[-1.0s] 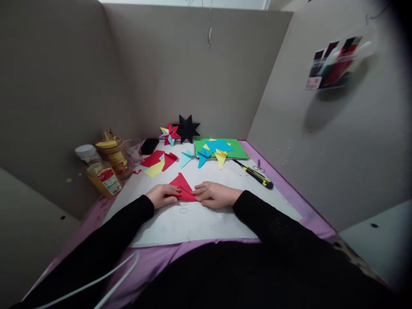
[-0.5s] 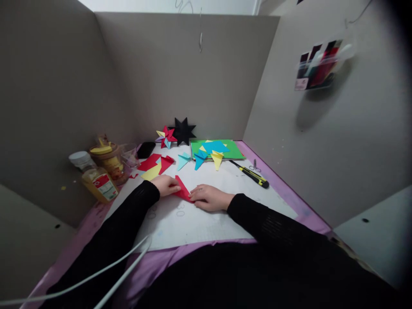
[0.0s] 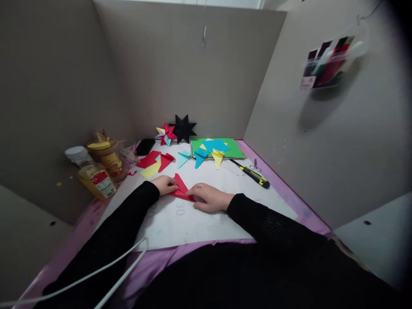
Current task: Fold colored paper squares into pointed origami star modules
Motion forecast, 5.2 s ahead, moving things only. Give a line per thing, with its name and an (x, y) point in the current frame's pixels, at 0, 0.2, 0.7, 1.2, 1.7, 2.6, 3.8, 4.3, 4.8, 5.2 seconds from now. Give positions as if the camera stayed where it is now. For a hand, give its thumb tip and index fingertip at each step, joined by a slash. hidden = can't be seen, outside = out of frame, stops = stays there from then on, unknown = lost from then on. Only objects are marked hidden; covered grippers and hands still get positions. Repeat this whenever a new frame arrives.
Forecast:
left hand: (178, 188)/(173, 191) (179, 187)/(174, 190) (179, 188)/(173, 190) (179, 189)/(173, 190) (178, 189)/(173, 190) (179, 188)/(172, 189) (188, 177)/(188, 170) (187, 170)/(185, 175) (188, 172)/(188, 174) (184, 167)/(180, 169)
right hand: (195, 205)/(186, 197) (194, 207)/(183, 197) (194, 208)/(185, 202) (199, 202)/(188, 202) (202, 201)/(189, 201) (196, 195)/(191, 195) (201, 172)/(203, 170) (191, 173)/(191, 174) (191, 178)/(191, 175) (193, 178)/(194, 168)

